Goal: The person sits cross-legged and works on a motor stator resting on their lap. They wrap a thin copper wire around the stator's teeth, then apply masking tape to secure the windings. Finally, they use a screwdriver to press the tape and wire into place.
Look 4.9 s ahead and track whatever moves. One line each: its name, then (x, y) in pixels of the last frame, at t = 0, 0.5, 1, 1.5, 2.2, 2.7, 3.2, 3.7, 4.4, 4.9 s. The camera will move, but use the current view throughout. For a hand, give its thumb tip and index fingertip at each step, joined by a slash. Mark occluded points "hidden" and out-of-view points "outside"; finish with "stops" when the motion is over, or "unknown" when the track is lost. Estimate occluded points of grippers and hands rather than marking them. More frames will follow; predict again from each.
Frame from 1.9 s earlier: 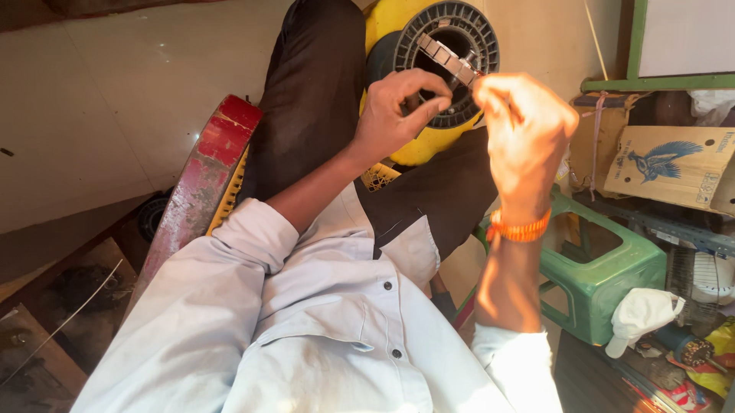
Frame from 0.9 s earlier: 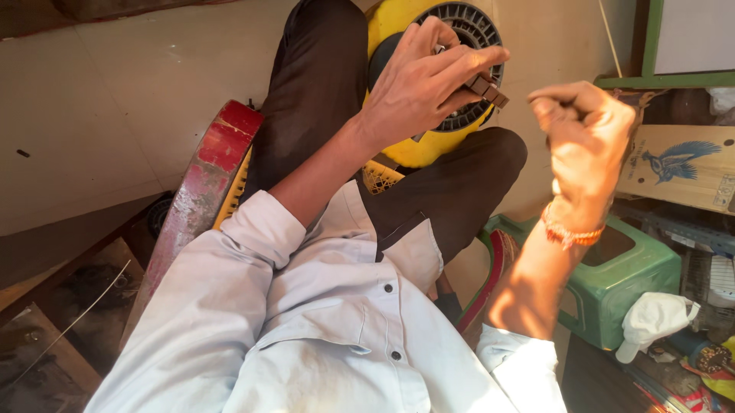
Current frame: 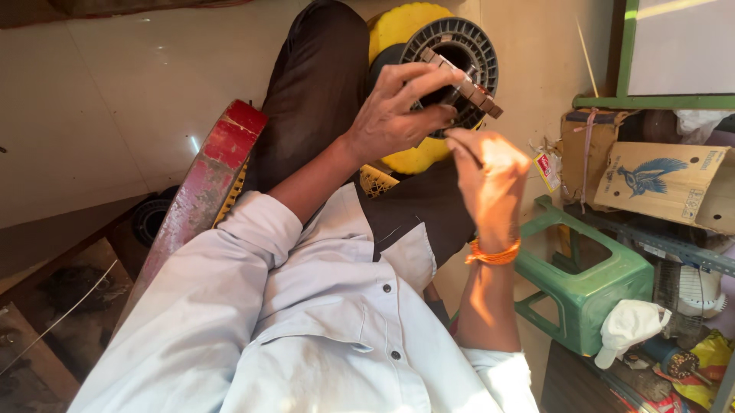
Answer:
round slotted motor stator with shaft: (462, 84) (469, 78) (470, 83) (468, 90) (462, 81) (452, 74) (462, 82) (462, 92) (464, 85) (450, 75)
thin copper wire: (493, 79) (483, 61) (508, 74) hidden hidden hidden (495, 78) hidden hidden hidden
left hand: (446, 118)/(445, 115) (455, 95)/(446, 93) (462, 87)/(464, 77) (456, 91)/(482, 86) (438, 120)/(457, 107) (448, 99)/(441, 101) (454, 91)/(442, 88) (464, 111)/(483, 77) (444, 130)/(459, 122) (440, 107)/(435, 103)
right hand: (456, 140)/(456, 134) (496, 56)/(497, 47) (518, 76)/(517, 72) (503, 116)/(506, 110) (457, 135)/(457, 127) (480, 66)/(483, 60) (503, 77)/(504, 74) (490, 115)/(491, 112) (447, 137)/(452, 136) (486, 72)/(485, 62)

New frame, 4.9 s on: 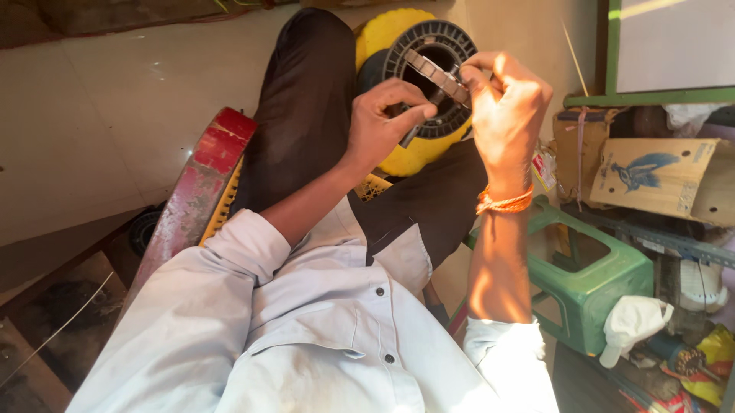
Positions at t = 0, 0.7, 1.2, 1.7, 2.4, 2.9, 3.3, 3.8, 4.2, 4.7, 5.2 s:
round slotted motor stator with shaft: (439, 78) (448, 83) (449, 96) (460, 97) (458, 89) (444, 82) (444, 82) (451, 84) (453, 92) (453, 95) (444, 86)
thin copper wire: hidden (501, 81) hidden hidden hidden hidden hidden (483, 75) (493, 104) hidden hidden
left hand: (430, 110)/(426, 107) (436, 96)/(432, 89) (447, 112)/(465, 85) (463, 116)/(480, 93) (438, 136)/(460, 127) (444, 145)/(449, 129) (437, 104)/(438, 101) (437, 92)/(422, 104) (447, 111)/(473, 69) (451, 111)/(470, 86) (415, 128)/(434, 114)
right hand: (474, 74)/(472, 64) (510, 78)/(512, 79) (507, 133)/(505, 126) (506, 123)/(503, 117) (441, 147)/(438, 138) (442, 149)/(443, 138) (473, 80)/(471, 75) (491, 69)/(493, 66) (506, 105)/(508, 103) (455, 135)/(455, 128) (416, 143)/(419, 142)

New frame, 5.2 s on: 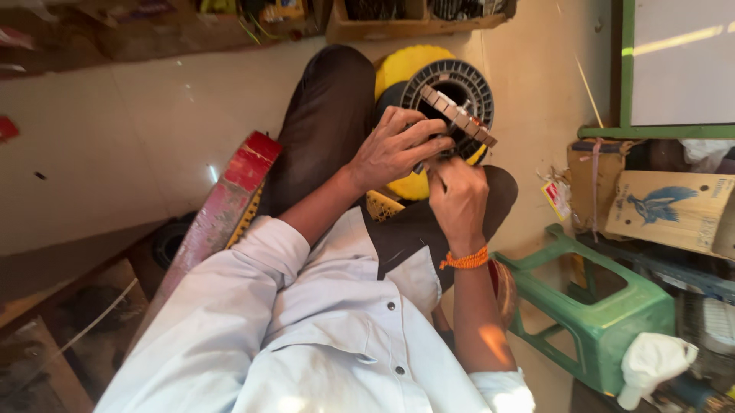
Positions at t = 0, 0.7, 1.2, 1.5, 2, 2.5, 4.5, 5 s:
tan strip of tape: hidden hidden hidden hidden outside outside (506, 67) (493, 19)
left hand: (429, 154)/(448, 141) (390, 46)/(399, 42) unknown
right hand: (430, 168)/(432, 167) (496, 203)/(496, 195) (430, 239)/(432, 235) (426, 252)/(432, 244) (427, 232)/(439, 219) (420, 245)/(437, 216) (526, 81)/(529, 86) (505, 40)/(500, 39)

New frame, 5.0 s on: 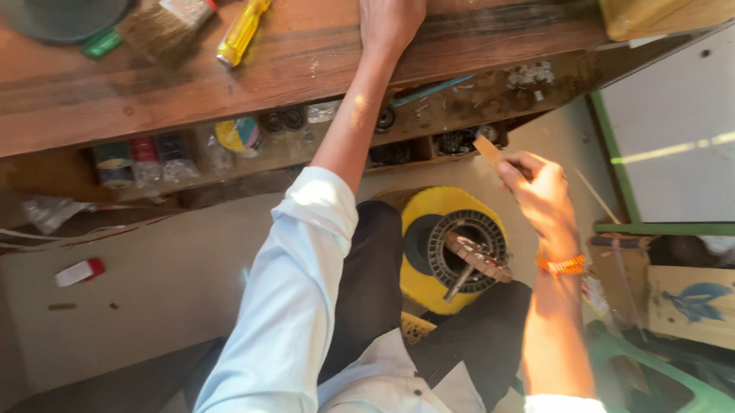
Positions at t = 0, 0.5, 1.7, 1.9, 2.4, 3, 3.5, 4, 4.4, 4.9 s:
tan strip of tape: (491, 154) (519, 318) (501, 299) (509, 269) (520, 259) (535, 258) (531, 255) (520, 244) (521, 255) (489, 262)
right hand: (504, 169)/(501, 167) (520, 321)/(512, 322) (504, 298)/(514, 293) (523, 274)/(531, 266) (532, 262)/(536, 260) (545, 258)/(547, 254) (543, 255)/(546, 253) (523, 245)/(531, 241) (510, 247)/(527, 240) (501, 278)/(510, 259)

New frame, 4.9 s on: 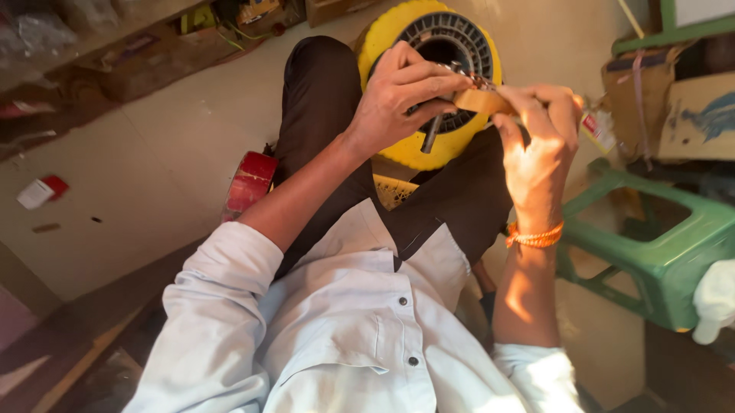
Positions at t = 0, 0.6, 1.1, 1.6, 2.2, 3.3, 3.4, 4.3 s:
tan strip of tape: (481, 101) (463, 97) (463, 97) (461, 98) (461, 97) (467, 98) (469, 99) (461, 95)
left hand: (452, 110)/(464, 82) (435, 107)/(441, 75) (440, 107)/(445, 75) stops
right hand: (495, 118)/(506, 91) (482, 107)/(495, 83) (463, 108)/(481, 87) (479, 115)/(483, 105) (470, 136)/(484, 113) (476, 108)/(476, 109) (477, 111)/(477, 109) (474, 105)/(479, 106)

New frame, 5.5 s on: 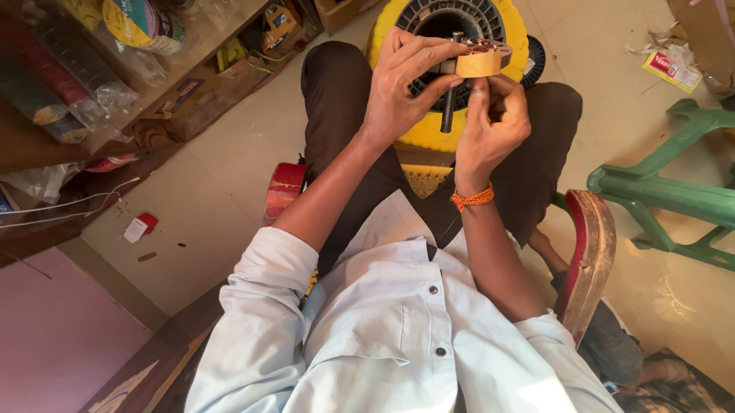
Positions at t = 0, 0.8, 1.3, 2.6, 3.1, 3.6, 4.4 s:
round slotted motor stator with shaft: (458, 61) (452, 61) (441, 60) (416, 63) (424, 61) (446, 56) (446, 56)
tan strip of tape: (479, 64) (464, 75) (450, 78) (424, 77) (437, 72) (465, 67) (465, 67)
left hand: (460, 82)/(460, 45) (446, 93)/(454, 32) (415, 90)/(428, 43) (372, 87)/(391, 57) (388, 94)/(380, 25) (397, 122)/(415, 108) (435, 102)/(431, 97)
right hand: (479, 77)/(483, 81) (461, 82)/(469, 88) (436, 81)/(449, 96) (451, 99)/(455, 102) (417, 95)/(419, 88) (417, 117)/(418, 106) (449, 144)/(452, 145)

